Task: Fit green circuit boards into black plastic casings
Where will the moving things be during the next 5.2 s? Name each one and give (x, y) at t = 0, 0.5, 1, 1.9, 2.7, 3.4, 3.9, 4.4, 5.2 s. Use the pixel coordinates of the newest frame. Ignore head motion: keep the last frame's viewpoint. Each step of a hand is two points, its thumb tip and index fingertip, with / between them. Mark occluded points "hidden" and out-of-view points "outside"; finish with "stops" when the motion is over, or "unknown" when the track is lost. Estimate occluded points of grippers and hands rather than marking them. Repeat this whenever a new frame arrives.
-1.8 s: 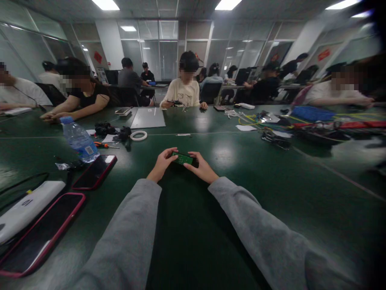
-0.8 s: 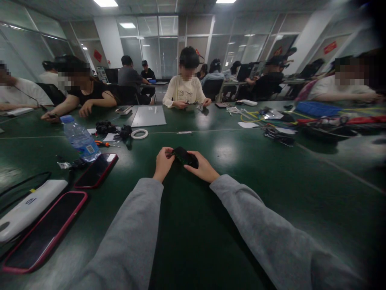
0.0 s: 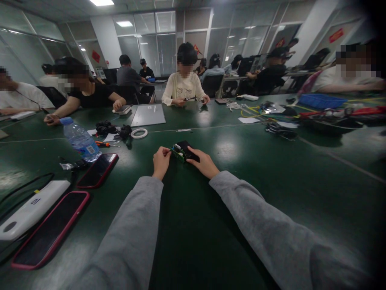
green circuit board: (179, 154) (179, 152) (171, 148) (155, 146) (155, 146) (158, 146) (158, 146) (164, 147) (174, 150)
black plastic casing: (188, 151) (195, 150) (191, 149) (191, 150) (191, 151) (258, 134) (279, 146) (296, 155) (296, 155)
left hand: (172, 152)/(171, 151) (186, 160)/(172, 141) (179, 152)/(164, 140) (152, 143)/(159, 144) (152, 144)/(157, 143) (154, 145)/(158, 143) (154, 145)/(159, 143) (161, 144)/(163, 143) (175, 153)/(170, 143)
right hand: (188, 160)/(188, 146) (193, 159)/(193, 145) (195, 154)/(197, 144) (192, 154)/(198, 145) (194, 157)/(197, 146) (261, 145)/(277, 136) unknown

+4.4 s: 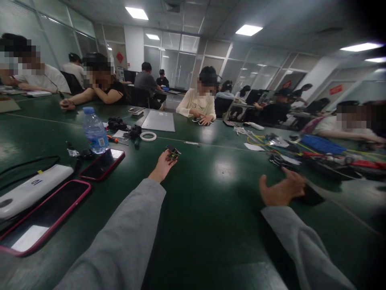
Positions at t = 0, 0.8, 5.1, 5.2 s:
green circuit board: (173, 155) (182, 161) hidden (271, 176)
black plastic casing: (309, 194) (309, 194) hidden (270, 175)
left hand: (171, 152)/(172, 151) (183, 164)/(180, 153) (179, 151)/(184, 154) (179, 151)/(183, 154)

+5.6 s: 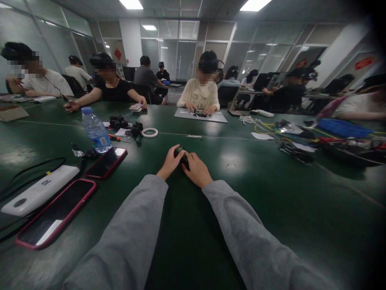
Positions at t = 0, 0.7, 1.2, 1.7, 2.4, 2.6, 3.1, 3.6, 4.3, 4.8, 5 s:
black plastic casing: (183, 158) (185, 158) (186, 158) (185, 154) (185, 151) (186, 151) (186, 151) (186, 151) (190, 154) (188, 156) (187, 156)
right hand: (184, 164)/(184, 152) (187, 163)/(189, 153) (181, 166)/(187, 152) (190, 158)/(191, 153) (192, 155)/(193, 152) (190, 157)/(192, 153) (190, 158)/(192, 153) (189, 157)/(192, 153) (192, 160)/(195, 152) (188, 163)/(192, 152) (187, 163)/(190, 152)

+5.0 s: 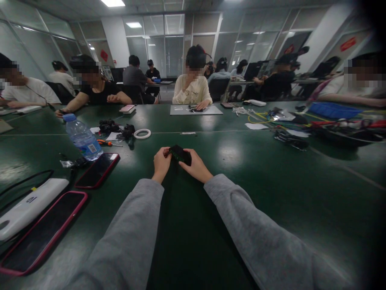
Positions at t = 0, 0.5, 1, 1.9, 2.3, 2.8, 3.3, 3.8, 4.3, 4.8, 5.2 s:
green circuit board: (179, 155) (177, 155) (175, 155) (174, 154) (173, 153) (171, 151) (161, 148) (154, 148) stops
left hand: (171, 154)/(170, 149) (168, 153)/(168, 151) (167, 153)/(167, 152) (182, 162)/(170, 143) (178, 161)/(170, 143) (175, 157)/(166, 142) (157, 145)/(158, 144) (147, 145)/(157, 144) stops
right hand: (181, 163)/(184, 150) (181, 161)/(179, 151) (185, 157)/(184, 150) (184, 157)/(186, 149) (183, 161)/(184, 150) (186, 156)/(188, 148) (194, 152)/(192, 149) (195, 150)/(194, 148) (190, 157)/(194, 145) (187, 159)/(190, 148) (185, 160)/(188, 149)

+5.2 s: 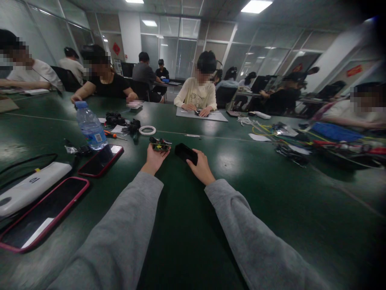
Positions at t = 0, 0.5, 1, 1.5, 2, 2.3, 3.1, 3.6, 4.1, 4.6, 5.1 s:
green circuit board: (160, 145) (161, 145) (164, 144) (173, 150) (178, 155) (180, 155) (184, 153) (187, 154) (189, 154) (188, 152) (184, 151)
black plastic casing: (186, 153) (188, 153) (191, 153) (195, 149) stops
left hand: (154, 141)/(163, 141) (154, 141)/(162, 140) (156, 140)/(167, 141) (166, 143)/(179, 142) (171, 147)/(183, 145) (172, 148)/(183, 144) (175, 150)/(186, 153) (181, 154)/(189, 158) (181, 159)/(189, 155) (185, 162)/(187, 156) (182, 153)/(182, 150)
right hand: (189, 160)/(192, 150) (194, 159)/(194, 151) (197, 160)/(199, 154) (186, 159)/(190, 148) (183, 162)/(184, 152) (186, 161)/(186, 150) (192, 160)/(192, 146) (192, 158)/(192, 146) (190, 160)/(191, 147) (184, 159)/(188, 150) (184, 158)/(196, 147)

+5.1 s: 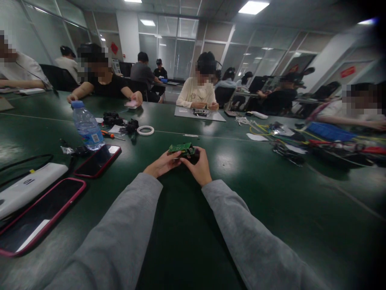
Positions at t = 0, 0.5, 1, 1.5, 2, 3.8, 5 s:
green circuit board: (183, 151) (184, 154) (184, 154) (183, 154) (184, 155) (172, 155) hidden
left hand: (180, 153)/(181, 150) (182, 158)/(181, 152) (182, 160)/(181, 152) (181, 159)/(181, 152) (182, 159)/(182, 152) (168, 158)/(167, 153) (173, 150)/(179, 150)
right hand: (183, 159)/(194, 147) (185, 158)/(190, 149) (181, 161)/(185, 153) (182, 161)/(185, 152) (184, 158)/(186, 151) (243, 167)/(256, 157) unknown

